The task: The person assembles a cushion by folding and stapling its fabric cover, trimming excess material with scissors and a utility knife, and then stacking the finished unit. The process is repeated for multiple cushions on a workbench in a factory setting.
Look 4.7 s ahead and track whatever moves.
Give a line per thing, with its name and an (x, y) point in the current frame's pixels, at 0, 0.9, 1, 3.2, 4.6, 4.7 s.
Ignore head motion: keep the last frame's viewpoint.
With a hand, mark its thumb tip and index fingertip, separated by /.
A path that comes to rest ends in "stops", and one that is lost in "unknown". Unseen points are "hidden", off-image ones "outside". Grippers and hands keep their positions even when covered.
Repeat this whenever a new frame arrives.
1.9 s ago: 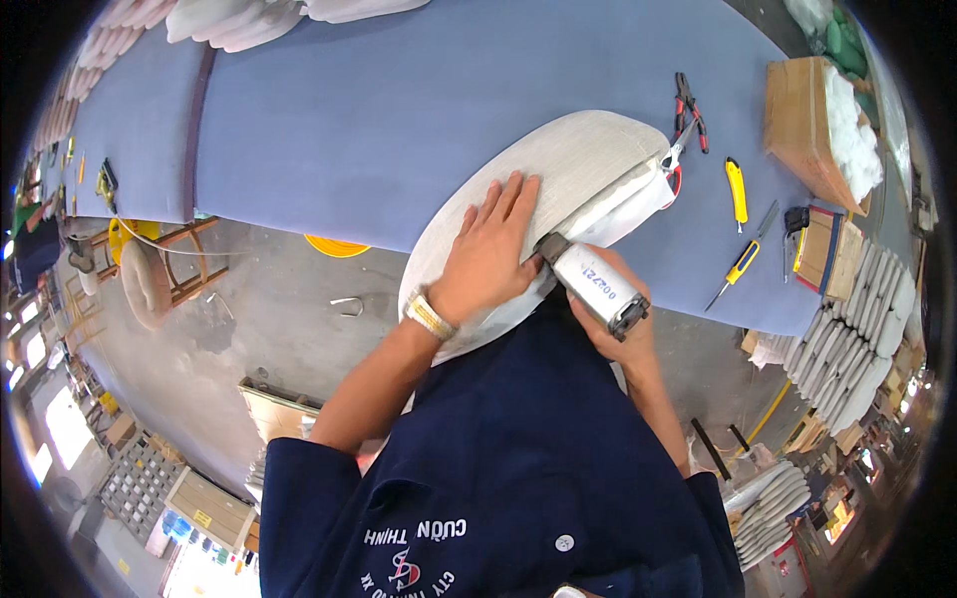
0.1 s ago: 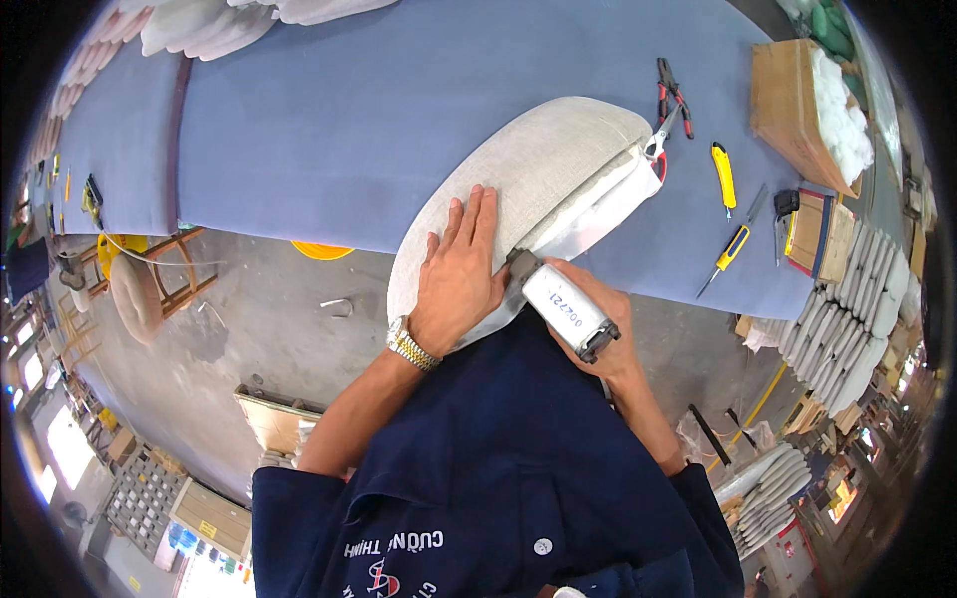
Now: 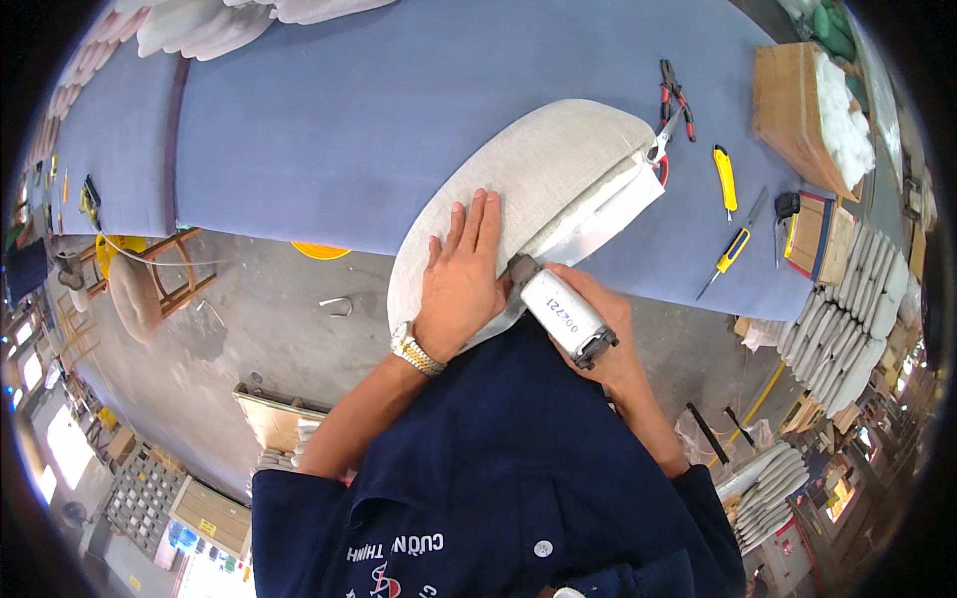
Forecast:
grey fabric-covered cushion: (526, 203) (525, 205) (523, 205) (518, 198) (493, 201) (495, 201)
silver pneumatic staple gun: (562, 311) (556, 305) (554, 305) (532, 316) (462, 309) (456, 312)
left hand: (497, 274)/(491, 195) (498, 269)/(490, 181) (502, 273)/(500, 183) (471, 278)/(462, 206) (423, 263)/(426, 186) (425, 266)/(424, 186)
right hand: (548, 314)/(553, 263) (538, 315)/(539, 266) (538, 312)/(540, 263) (515, 324)/(519, 271) (442, 310)/(472, 264) (434, 319)/(469, 266)

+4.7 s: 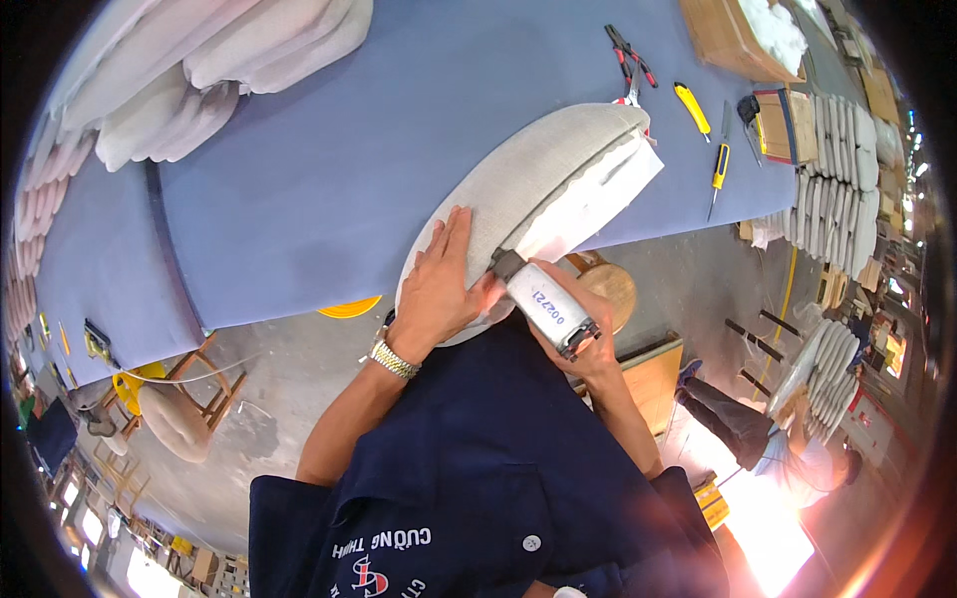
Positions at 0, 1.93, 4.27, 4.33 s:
grey fabric-covered cushion: (529, 200) (512, 221) (524, 205) (526, 209)
silver pneumatic staple gun: (546, 303) (542, 317) (514, 328) (515, 334)
left hand: (489, 279)/(462, 209) (469, 288)/(459, 192) (465, 303)/(434, 227) (457, 309)/(433, 233)
right hand: (533, 316)/(537, 262) (522, 323)/(523, 280) (502, 335)/(505, 290) (502, 343)/(506, 295)

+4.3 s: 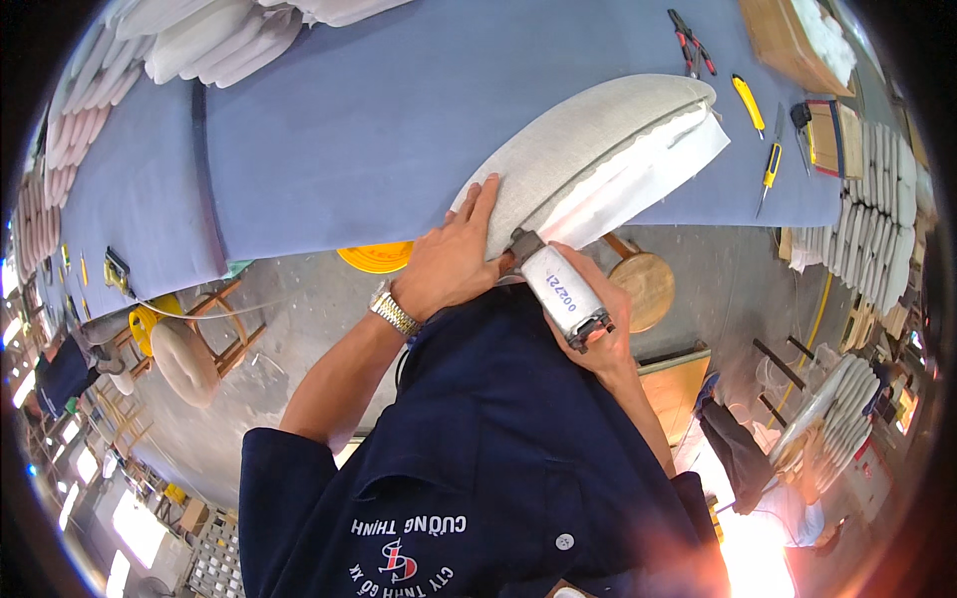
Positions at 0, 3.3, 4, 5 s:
grey fabric-covered cushion: (585, 163) (556, 156) (559, 168) (588, 185)
silver pneumatic staple gun: (562, 289) (527, 289) (532, 303) (711, 144)
left hand: (500, 259)/(486, 176) (462, 273)/(462, 188) (475, 286)/(460, 205) (537, 311)/(471, 256)
right hand: (547, 297)/(558, 244) (511, 306)/(510, 241) (526, 320)/(517, 260) (706, 152)/(717, 124)

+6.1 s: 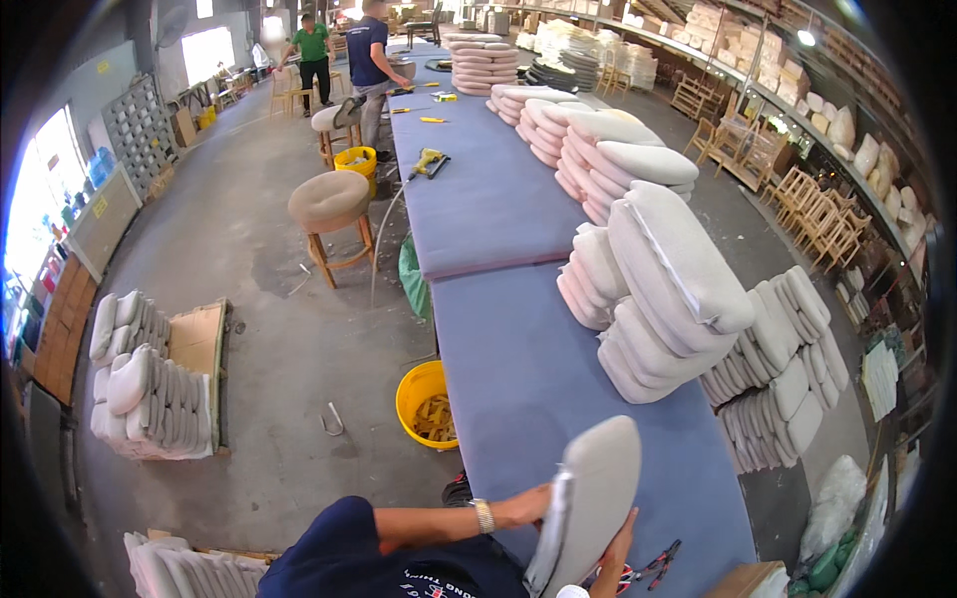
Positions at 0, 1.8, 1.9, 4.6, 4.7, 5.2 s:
grey fabric-covered cushion: (588, 501) (616, 488) (616, 488) (603, 500) stops
yellow utility knife: outside outside outside (696, 478) (700, 481) (699, 488)
left hand: (573, 485)/(579, 487) (602, 440)/(605, 418) (610, 434)/(617, 415) (670, 449)/(664, 453) (671, 447)/(664, 450) (670, 440)/(660, 444)
right hand: (636, 511)/(611, 506) (633, 588)/(634, 589) outside (675, 474)/(688, 465) stops

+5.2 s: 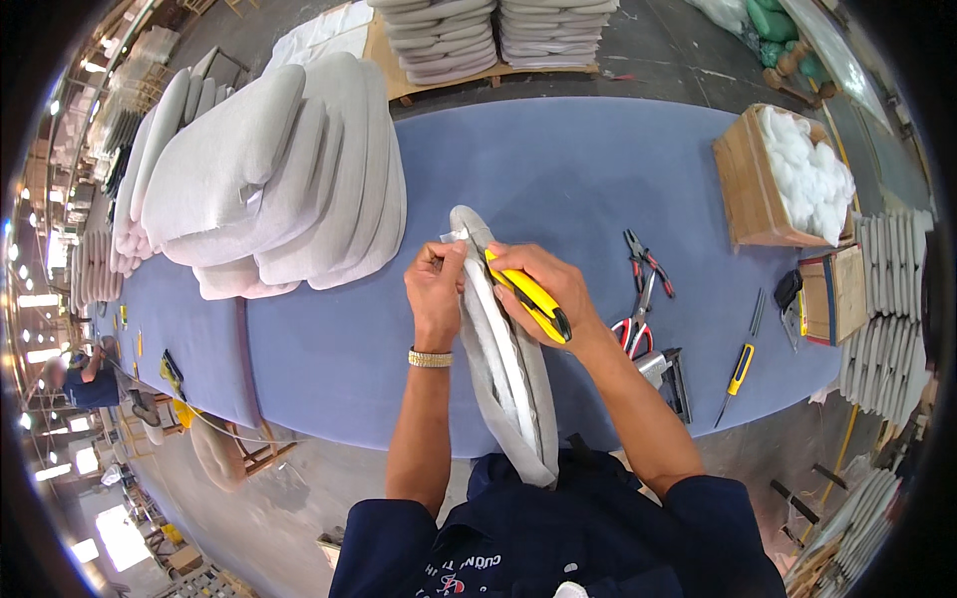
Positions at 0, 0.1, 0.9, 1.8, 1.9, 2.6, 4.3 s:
grey fabric-covered cushion: (504, 351) (503, 353) (501, 365) (499, 364) (502, 367) (513, 377) (517, 368)
yellow utility knife: (529, 298) (534, 307) (568, 389) (589, 445) (591, 450) (596, 476) (604, 499)
thin fabric strip: (453, 238) (452, 240) (453, 251) (526, 318) (530, 319) (550, 326) (563, 389)
left hand: (459, 242)/(461, 256) (457, 245)/(458, 259) (460, 264)/(453, 280) (540, 363)/(511, 355) (537, 358)/(513, 354) (539, 343)/(526, 354) (552, 401)/(539, 406)
right hand: (502, 288)/(499, 264) (506, 296)/(503, 273) (534, 370)/(534, 349) (558, 427)/(563, 408) (558, 428)/(563, 408) (562, 450)/(566, 434) (573, 472)/(577, 460)

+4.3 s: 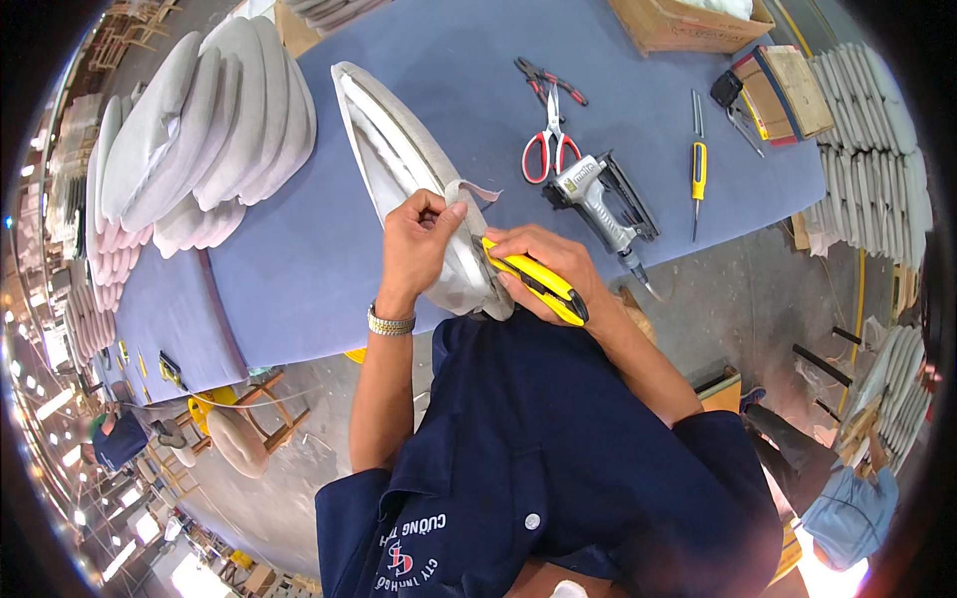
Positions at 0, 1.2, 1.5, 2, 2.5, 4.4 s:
grey fabric-covered cushion: (416, 182) (414, 180) (415, 180) (377, 200) (371, 238) (371, 238)
yellow utility knife: (537, 283) (550, 314) (556, 321) (646, 170) (642, 150) (642, 150)
thin fabric strip: (471, 191) (471, 182) (460, 177) (425, 190) (421, 220) (498, 313)
left hand: (462, 205)/(452, 217) (469, 186)/(467, 201) (456, 181)/(458, 196) (428, 190)/(434, 201) (439, 234)/(435, 241) (376, 460)/(375, 449)
right hand: (507, 277)/(500, 253) (523, 308)/(515, 288) (527, 314)/(520, 293) (617, 174)/(625, 163) (533, 160)/(523, 124) (509, 319)/(505, 316)

